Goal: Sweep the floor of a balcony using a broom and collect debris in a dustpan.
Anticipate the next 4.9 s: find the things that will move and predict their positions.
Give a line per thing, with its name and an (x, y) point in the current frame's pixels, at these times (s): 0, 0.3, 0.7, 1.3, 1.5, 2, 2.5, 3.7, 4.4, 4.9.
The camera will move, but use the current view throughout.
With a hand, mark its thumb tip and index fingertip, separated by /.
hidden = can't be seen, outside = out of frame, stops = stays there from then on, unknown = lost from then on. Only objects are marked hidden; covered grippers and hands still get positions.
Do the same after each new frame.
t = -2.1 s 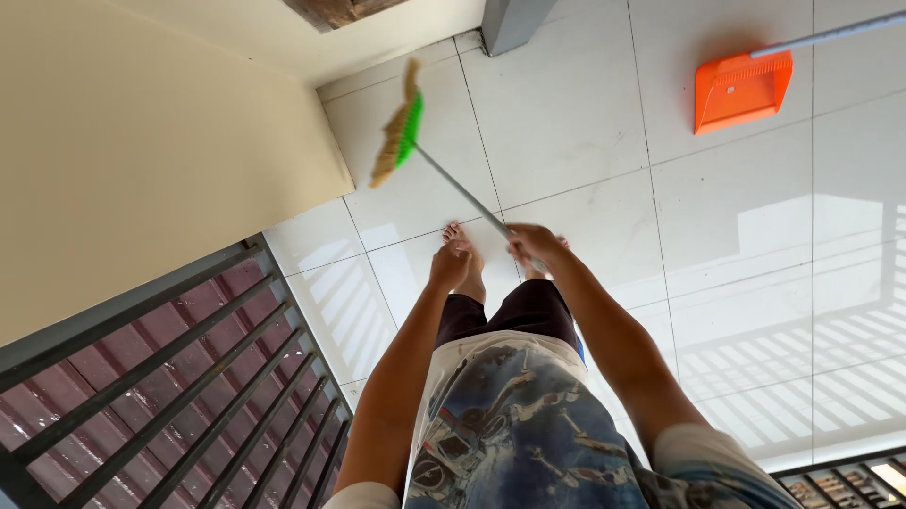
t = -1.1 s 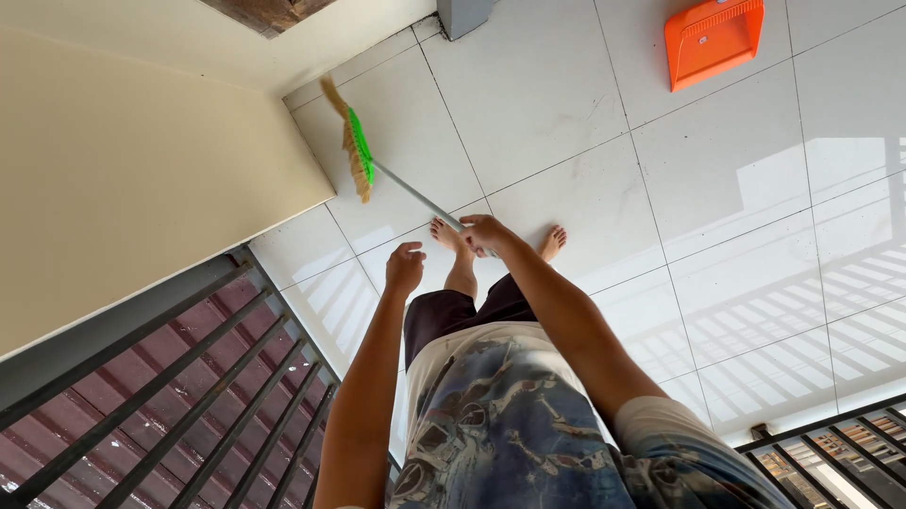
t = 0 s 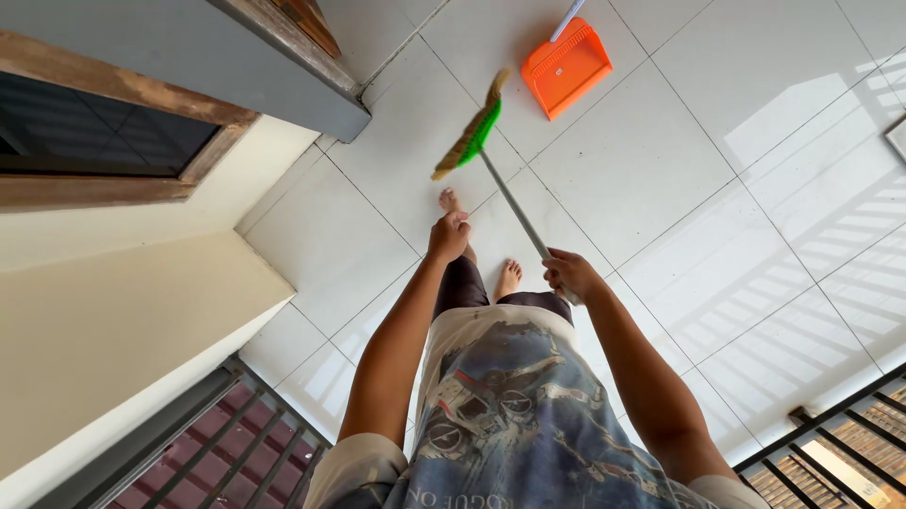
straw broom with green head: (478, 137) (390, 46) (464, 64) (509, 80) (524, 110) (550, 122) (764, 189) (522, 149) (568, 209) (659, 197)
orange long-handled dustpan: (566, 69) (566, 69) (566, 69) (566, 69) (566, 69) (569, 64) (492, 98) (458, 248) (467, 253) (469, 244)
left hand: (465, 223)/(465, 216) (431, 196)/(431, 192) (415, 135)/(415, 133) outside outside outside (486, 83)/(485, 86) (424, 340)/(427, 338) (449, 320)/(452, 322) (453, 299)/(455, 301)
right hand: (546, 262)/(540, 252) (459, 150)/(455, 159) (521, 176)/(518, 178) (527, 198)/(522, 211) (532, 236)/(526, 242) (557, 275)/(551, 283) (768, 325)/(755, 333) (609, 251)/(607, 230) (673, 296)/(672, 281) (663, 280)/(668, 287)

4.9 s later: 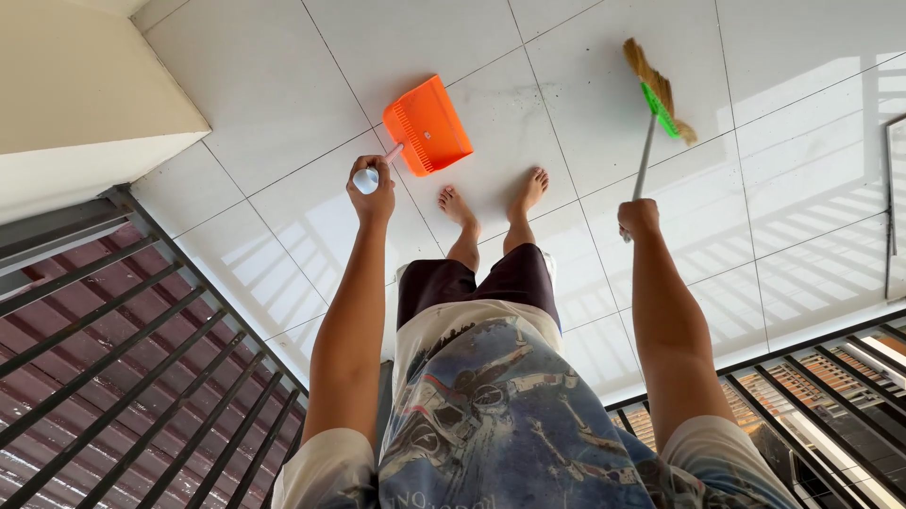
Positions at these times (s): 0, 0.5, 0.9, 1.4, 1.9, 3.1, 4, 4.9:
straw broom with green head: (657, 109) (442, 156) (472, 115) (446, 51) (551, 156) (449, 209) (543, 249) (533, 195)
orange long-handled dustpan: (428, 126) (400, 139) (384, 151) (373, 161) (404, 181) (428, 211) (420, 239) (380, 252)
left hand: (381, 160)/(384, 164) (369, 165)/(373, 170) (361, 180)/(364, 184) (321, 216)/(327, 217) (334, 235)/(339, 237) (384, 224)/(387, 227) (358, 262)/(361, 265) (345, 272)/(348, 275)
right hand: (625, 210)/(627, 219) (506, 271)/(506, 254) (564, 278)/(568, 256) (510, 179)/(513, 152) (640, 269)/(639, 247) (512, 336)/(511, 316) (537, 328)/(539, 332) (531, 313)/(549, 296)

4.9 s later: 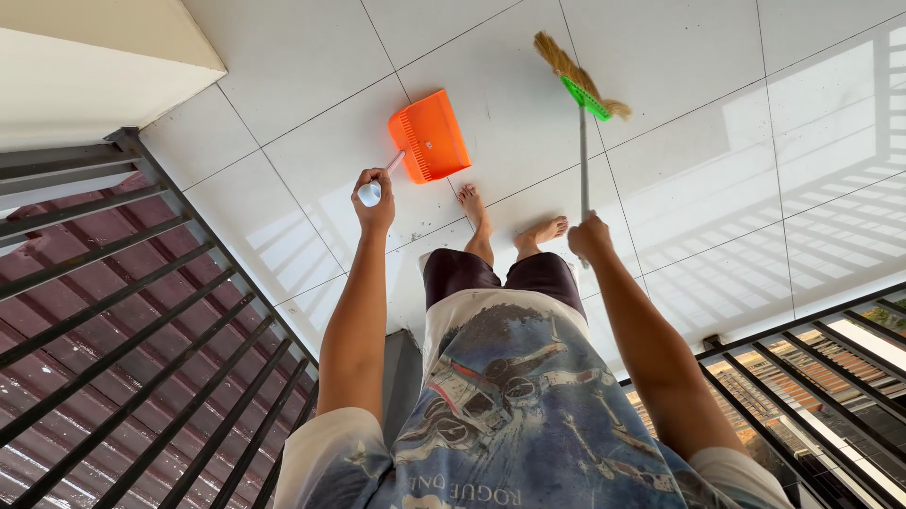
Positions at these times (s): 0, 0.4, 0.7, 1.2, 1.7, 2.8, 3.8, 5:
straw broom with green head: (583, 99) (448, 167) (498, 163) (571, 169) (414, 205) (455, 180) (898, 303) outside
orange long-handled dustpan: (429, 137) (431, 141) (434, 151) (409, 186) (382, 192) (418, 186) (881, 125) outside
left hand: (385, 173)/(387, 178) (379, 174)/(382, 174) (379, 189)/(384, 190) (364, 221)/(367, 220) (345, 222)/(348, 223) (371, 202)/(372, 207) (817, 107)/(802, 115) outside
right hand: (578, 230)/(595, 215) (522, 262)/(523, 255) (597, 291)/(593, 271) (560, 267)/(565, 267) (497, 317)/(493, 307) (529, 311)/(520, 295) (830, 354)/(820, 352) outside

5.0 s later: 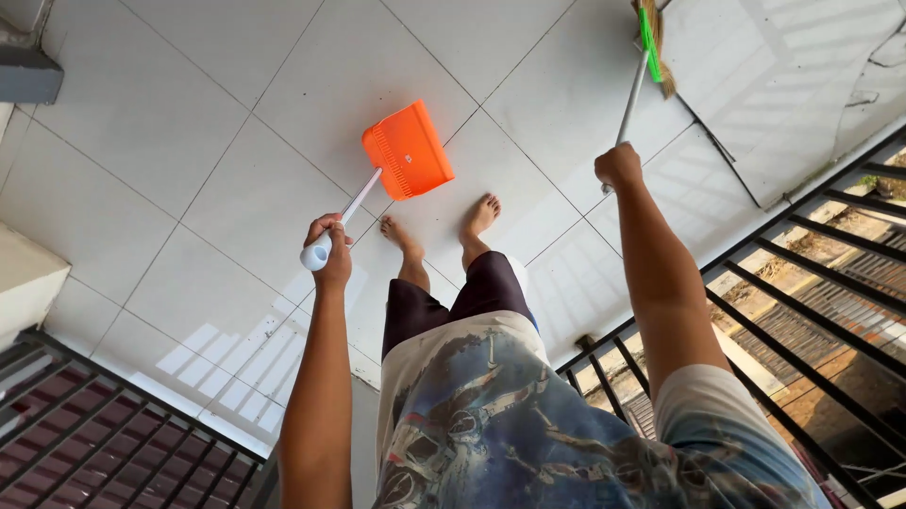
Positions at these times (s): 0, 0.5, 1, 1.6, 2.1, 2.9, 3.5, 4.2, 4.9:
straw broom with green head: (650, 47) (468, 112) (172, 77) (303, 72) (472, 92) (461, 161) (398, 153) (334, 199) (414, 196)
orange long-handled dustpan: (408, 151) (384, 164) (351, 180) (328, 191) (359, 177) (382, 152) (375, 157) (361, 168) (349, 184)
left hand: (337, 226)/(339, 226) (303, 258)/(306, 256) (261, 295)/(263, 291) (236, 297)/(240, 295) (266, 254)/(271, 250) (311, 190)/(314, 192) (282, 211)/(287, 212) (272, 222)/(276, 226) (262, 249)/(265, 249)
right hand: (608, 163)/(618, 162) (527, 226)/(534, 204) (312, 150)/(299, 125) (429, 136)/(420, 108) (578, 232)/(584, 215) (475, 269)/(489, 265) (479, 310)/(486, 288) (417, 301)/(417, 294) (432, 288)/(441, 290)

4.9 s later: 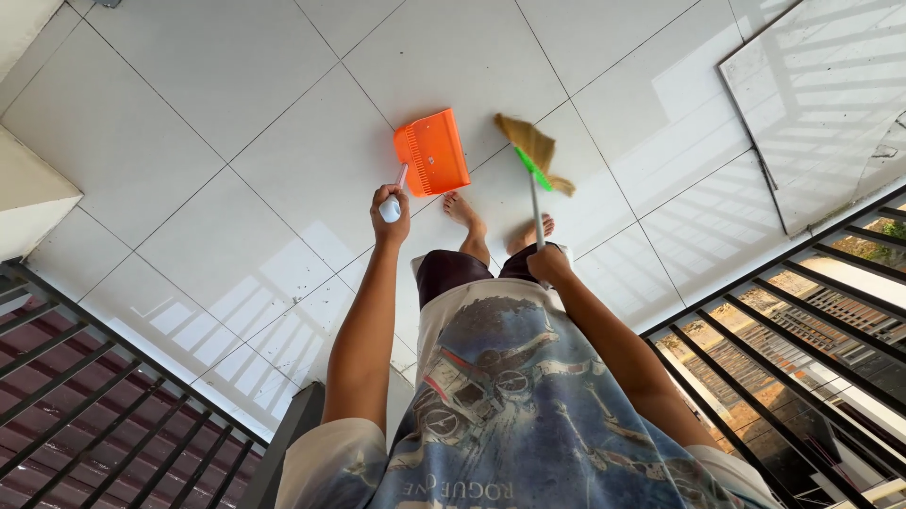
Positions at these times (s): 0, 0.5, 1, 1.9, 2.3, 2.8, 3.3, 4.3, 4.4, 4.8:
straw broom with green head: (532, 168) (494, 138) (497, 108) (660, 61) (767, 121) outside outside outside outside outside
orange long-handled dustpan: (432, 153) (421, 140) (410, 134) stops
left hand: (400, 192)/(400, 193) (373, 188)/(376, 189) (359, 166)/(363, 169) (523, 126)/(504, 128) (615, 60)/(599, 59) outside outside outside outside outside
right hand: (536, 261)/(541, 265) (591, 264)/(590, 246) (529, 217)/(529, 214) (753, 219)/(745, 228) (747, 174)/(744, 180) outside outside outside outside outside

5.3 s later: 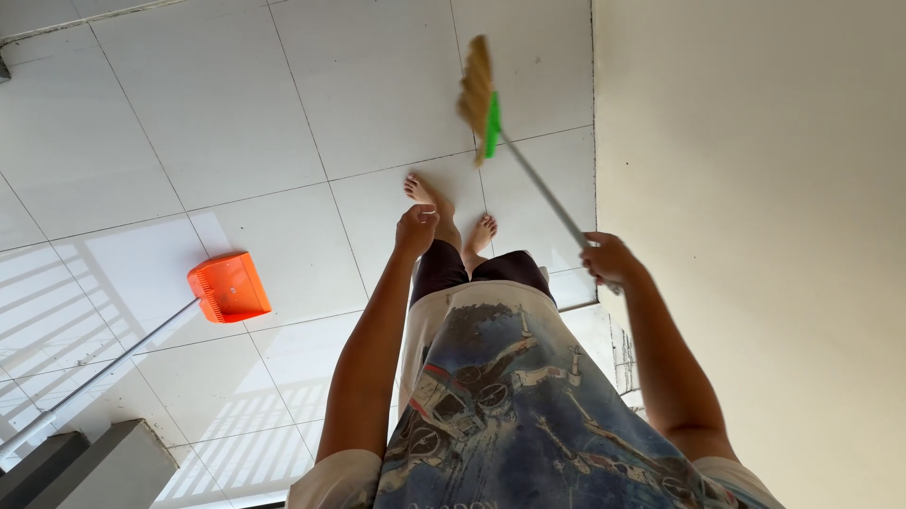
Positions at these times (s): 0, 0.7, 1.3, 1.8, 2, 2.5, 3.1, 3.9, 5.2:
straw broom with green head: (493, 126) (414, 84) outside outside outside outside outside outside (271, 12)
left hand: (436, 213)/(432, 208) (396, 163)/(395, 159) (437, 72)/(433, 72) (426, 123)/(421, 123) (418, 115)/(413, 115) (336, 142)/(340, 140) (368, 100)/(379, 118) (150, 43)/(159, 56) (295, 107)/(297, 115)
right hand: (584, 256)/(583, 238) (479, 184)/(484, 171) (640, 4)/(639, 14) (506, 31)/(516, 28) (521, 4)/(533, 3) (475, 81)/(481, 63) (330, 123)/(350, 127) (223, 105)/(248, 93) (295, 129)/(318, 120)

